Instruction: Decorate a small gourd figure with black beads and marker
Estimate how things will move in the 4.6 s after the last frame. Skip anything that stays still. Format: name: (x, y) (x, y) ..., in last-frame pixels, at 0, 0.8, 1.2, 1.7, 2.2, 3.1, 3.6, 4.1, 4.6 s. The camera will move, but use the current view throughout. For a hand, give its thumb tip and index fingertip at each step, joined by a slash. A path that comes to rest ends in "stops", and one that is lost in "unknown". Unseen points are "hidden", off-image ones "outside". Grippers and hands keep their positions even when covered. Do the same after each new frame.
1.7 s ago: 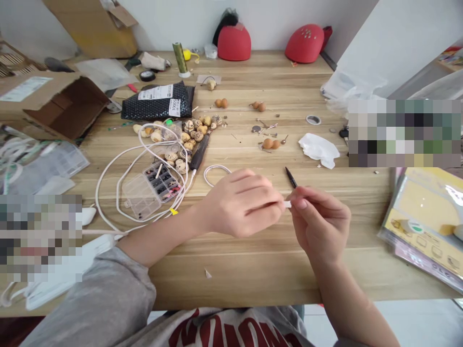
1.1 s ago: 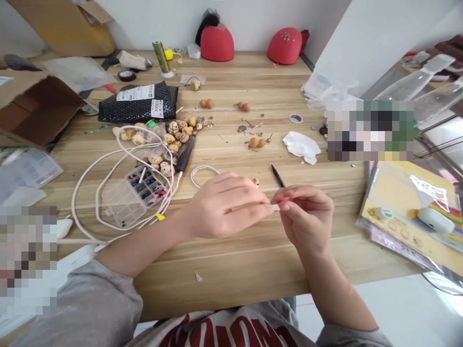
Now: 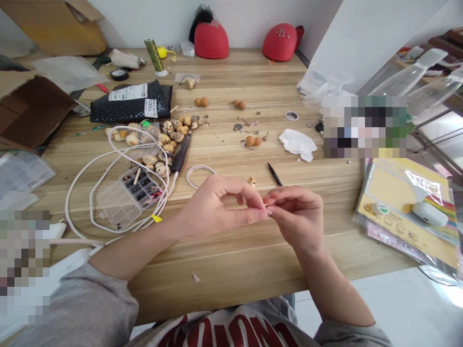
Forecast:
left hand: (267, 216)/(262, 217) (269, 215)/(261, 213) (269, 216)/(263, 215) (270, 216)/(263, 215) (268, 215)/(260, 214) (268, 214)/(260, 212) (268, 221)/(262, 220) (267, 210)/(259, 207) (265, 204)/(255, 199)
right hand: (263, 213)/(275, 198) (266, 213)/(276, 203) (266, 213)/(278, 205) (266, 214)/(277, 207) (265, 215)/(275, 208) (264, 215)/(273, 217) (266, 222)/(274, 222) (266, 212)/(275, 209) (264, 209)/(271, 206)

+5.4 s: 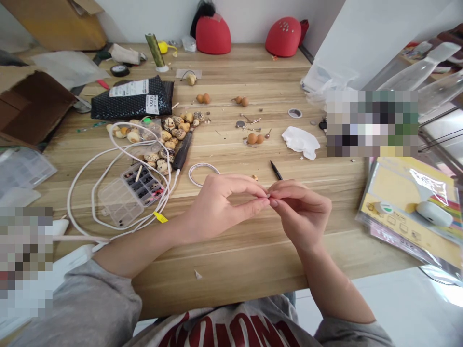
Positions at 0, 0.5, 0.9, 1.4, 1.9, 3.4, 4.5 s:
tiny black bead: hidden (269, 198) (267, 198) (266, 201) (265, 204) (263, 191) hidden
left hand: (269, 204)/(270, 205) (269, 198)/(271, 203) (266, 198)/(267, 206) (262, 204)/(262, 210) (263, 206)/(266, 209) (260, 191)/(260, 194) (253, 197)/(253, 201)
right hand: (267, 201)/(272, 199) (268, 203)/(272, 200) (266, 205)/(269, 203) (264, 210)/(264, 209) (265, 210)/(265, 209) (264, 192)/(264, 191) (258, 200)/(255, 202)

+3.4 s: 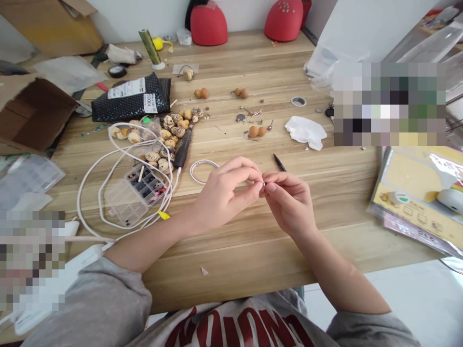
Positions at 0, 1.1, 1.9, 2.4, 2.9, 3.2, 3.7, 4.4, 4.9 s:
small white paper scrap: (263, 184) (256, 188) (232, 203) stops
tiny black bead: (265, 185) hidden hidden hidden hidden hidden hidden (234, 203) (233, 202)
left hand: (261, 186)/(262, 189) (255, 192)/(255, 196) (233, 206)/(232, 207) (234, 205)/(232, 208) stops
right hand: (266, 187)/(266, 185) (260, 195)/(257, 197) (238, 206)/(234, 210) (238, 207)/(231, 209) (237, 205)/(232, 209) stops

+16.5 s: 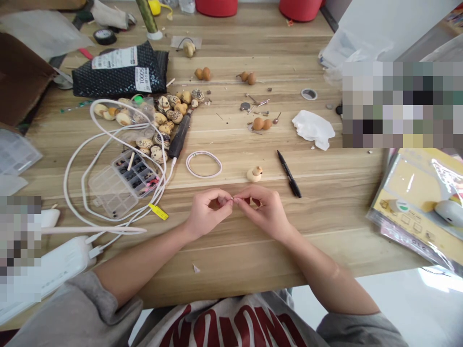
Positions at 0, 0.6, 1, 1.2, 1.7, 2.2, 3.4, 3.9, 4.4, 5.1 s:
small white paper scrap: (232, 199) (230, 203) (231, 204) (232, 203) (217, 176) stops
tiny black bead: (234, 200) (231, 203) (231, 201) (235, 200) (244, 194) (237, 196) stops
left hand: (232, 203)/(231, 206) (230, 207)/(226, 210) (230, 207)/(226, 210) (230, 206)/(225, 210) (217, 179)/(217, 178) (237, 201)/(235, 196) (232, 193)/(233, 197) (238, 198)/(237, 197) stops
right hand: (237, 199)/(234, 205) (234, 202)/(233, 208) (232, 202)/(234, 207) (234, 198)/(237, 205) (245, 191)/(245, 196) (237, 196)/(239, 200) (235, 198)/(236, 201) (233, 201)/(233, 199) stops

